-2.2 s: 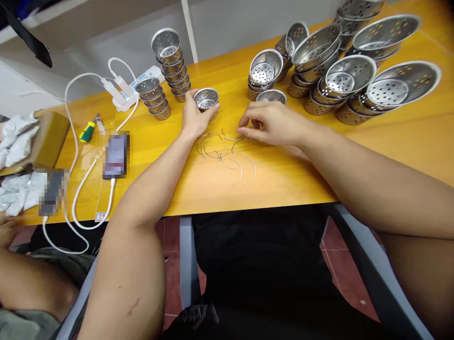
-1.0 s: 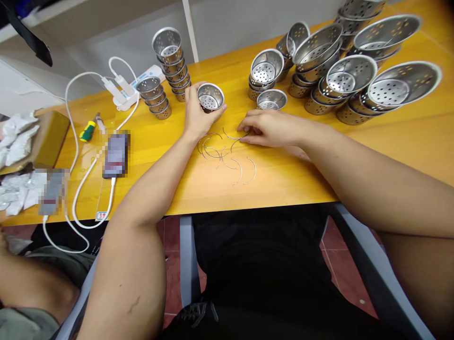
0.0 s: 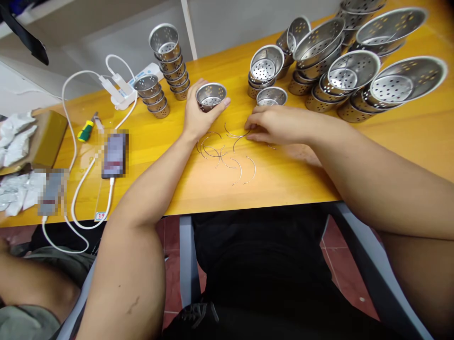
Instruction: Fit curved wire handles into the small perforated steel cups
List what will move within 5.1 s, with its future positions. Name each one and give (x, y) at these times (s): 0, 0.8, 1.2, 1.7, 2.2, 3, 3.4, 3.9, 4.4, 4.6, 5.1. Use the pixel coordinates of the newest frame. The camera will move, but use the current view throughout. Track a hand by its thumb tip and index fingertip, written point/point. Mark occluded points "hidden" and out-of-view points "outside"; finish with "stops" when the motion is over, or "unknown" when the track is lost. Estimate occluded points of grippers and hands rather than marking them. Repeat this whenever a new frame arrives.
curved wire handle: (233, 134) (233, 120) (234, 117) (233, 113) (231, 115) (233, 113) (234, 108) (234, 111) stops
left hand: (226, 102)/(207, 83) (223, 103)/(204, 76) (224, 104)/(208, 83) (223, 108)/(208, 79) (222, 107)/(211, 79) (227, 109)/(209, 82) (228, 109)/(212, 84) (228, 110)/(213, 85) (226, 112)/(209, 82) (227, 113)/(212, 82) (225, 109)/(210, 75)
right hand: (247, 136)/(246, 135) (241, 127)/(236, 124) (234, 123)/(243, 122) (233, 119)/(243, 117) (231, 121)/(235, 118) (232, 120)/(233, 115) (232, 116)/(236, 114) (232, 116)/(236, 114) (232, 118)/(239, 115) (233, 116)/(242, 115) (232, 120)/(242, 115)

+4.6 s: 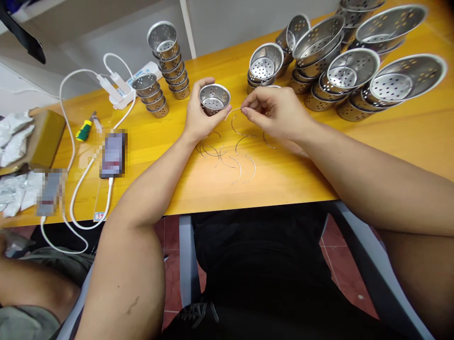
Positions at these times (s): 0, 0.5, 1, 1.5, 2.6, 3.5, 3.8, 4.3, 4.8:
small perforated steel cup: (214, 98) (215, 94) (214, 95) (215, 96) (232, 108) (234, 109) (228, 106) (232, 107) (233, 107)
curved wire handle: (233, 110) (233, 111) (234, 109) (256, 91) (248, 98) (243, 103) (236, 113) stops
left hand: (227, 112)/(211, 81) (225, 108)/(209, 74) (225, 110)/(210, 78) (227, 111)/(212, 78) (241, 129)/(232, 89) (244, 134)/(234, 94) (238, 125)/(232, 95) (243, 127)/(237, 98) (242, 127)/(237, 99)
right hand: (233, 115)/(241, 114) (232, 119)/(242, 115) (233, 116)/(245, 111) (236, 107)/(247, 100) (234, 107)/(242, 103) (232, 108)/(240, 102) (234, 119)/(236, 112) (235, 118)/(248, 111) (232, 117)/(246, 114)

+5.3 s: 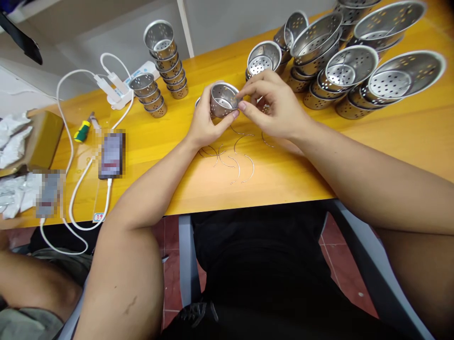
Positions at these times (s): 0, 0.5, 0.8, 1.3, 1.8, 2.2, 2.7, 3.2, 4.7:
small perforated steel cup: (224, 98) (231, 102) (241, 107) (242, 113) (301, 48) (268, 96) (267, 99) (265, 98) hidden
small perforated steel cup: hidden hidden hidden hidden (237, 107) (235, 105) (237, 96) (238, 98) (273, 83)
small perforated steel cup: (198, 104) (198, 104) (198, 104) (198, 104) hidden hidden hidden hidden (210, 105)
left hand: (233, 117)/(225, 83) (239, 120)/(232, 87) (241, 131)/(238, 96) (237, 130)/(235, 103) (230, 120)/(227, 108) (226, 121)/(228, 113) (225, 115)/(230, 108) (224, 117)/(230, 109) (216, 117)/(203, 87)
right hand: (230, 112)/(232, 101) (226, 129)/(222, 106) (227, 133)/(223, 88) (232, 129)/(226, 104) (303, 34)/(274, 49) (243, 110)/(247, 97) (254, 108)/(248, 98) (258, 112)/(249, 93) (250, 98)/(255, 102)

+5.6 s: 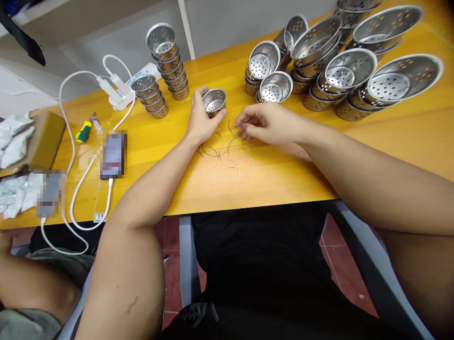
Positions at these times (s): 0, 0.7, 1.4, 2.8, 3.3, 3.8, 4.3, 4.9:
small perforated steel cup: (214, 101) (217, 98) (218, 98) (222, 101) (218, 98) (218, 98) (218, 102) (231, 109)
curved wire handle: hidden hidden hidden (229, 145) (229, 138) (232, 118) (245, 93) (245, 103)
left hand: (221, 112)/(209, 87) (226, 99)/(209, 83) (226, 109)/(213, 82) (230, 108)/(219, 87) (230, 107)/(211, 80) (231, 112)/(215, 87) (234, 113)/(219, 90) (241, 129)/(230, 92)
right hand: (236, 133)/(232, 131) (218, 161)/(209, 145) (241, 145)/(223, 133) (230, 144)/(228, 149) (230, 139)/(231, 141) (231, 123)/(228, 121) (234, 104)/(239, 103) (231, 104)/(239, 102)

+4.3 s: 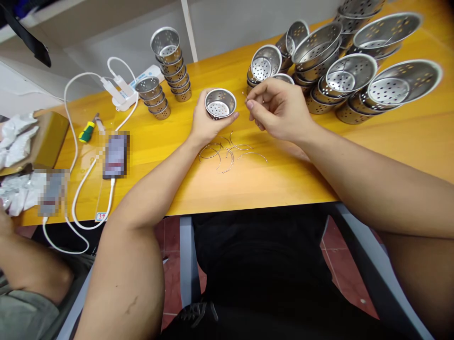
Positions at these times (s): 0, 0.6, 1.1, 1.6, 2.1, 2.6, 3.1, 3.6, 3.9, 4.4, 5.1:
small perforated steel cup: (221, 104) (233, 111) (235, 112) (232, 113) (232, 113) (230, 108) (228, 108) (238, 110) (268, 71) (278, 80) (281, 80)
curved wire handle: (248, 95) (247, 105) (244, 105) (236, 115) (233, 116) (235, 109) (232, 111) hidden hidden hidden hidden
left hand: (236, 115)/(221, 92) (243, 131)/(232, 94) (247, 134)/(238, 102) (240, 133)/(238, 104) (243, 131)/(238, 104) (241, 124)/(232, 95) (239, 122)/(228, 93) (241, 129)/(234, 92) (240, 125)/(233, 89) (239, 124)/(235, 97) (236, 122)/(233, 96)
right hand: (237, 107)/(242, 105) (234, 106)/(241, 104) (230, 106)/(238, 104) (239, 117)/(246, 113) (237, 123)/(247, 116) (231, 119)/(241, 102) (230, 129)/(233, 112) (230, 134)/(225, 108) (257, 96)/(261, 92) (269, 102)/(269, 96) (234, 136)/(233, 135)

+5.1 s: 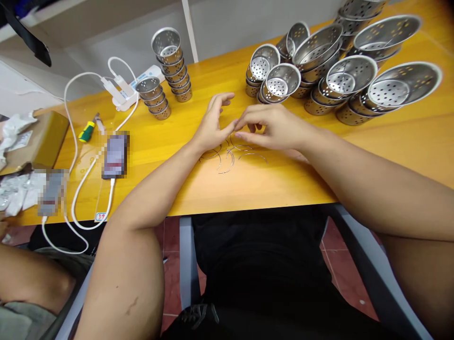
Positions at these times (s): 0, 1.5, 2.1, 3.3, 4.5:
nested perforated steel cups: (167, 45) (169, 53) (232, 68) (198, 78) (211, 95)
small perforated steel cup: hidden (181, 68) (237, 87) (211, 107) hidden
pile of curved wire handles: (228, 154) (228, 154) (228, 154) (222, 151) (210, 155)
left hand: (237, 122)/(234, 97) (179, 78)/(172, 78) (225, 93)/(219, 95) (203, 89)/(203, 92) (217, 109)/(202, 76)
right hand: (235, 137)/(234, 135) (235, 139)/(239, 139) (237, 119)/(237, 97) (227, 167)/(215, 140) (224, 148)/(224, 153)

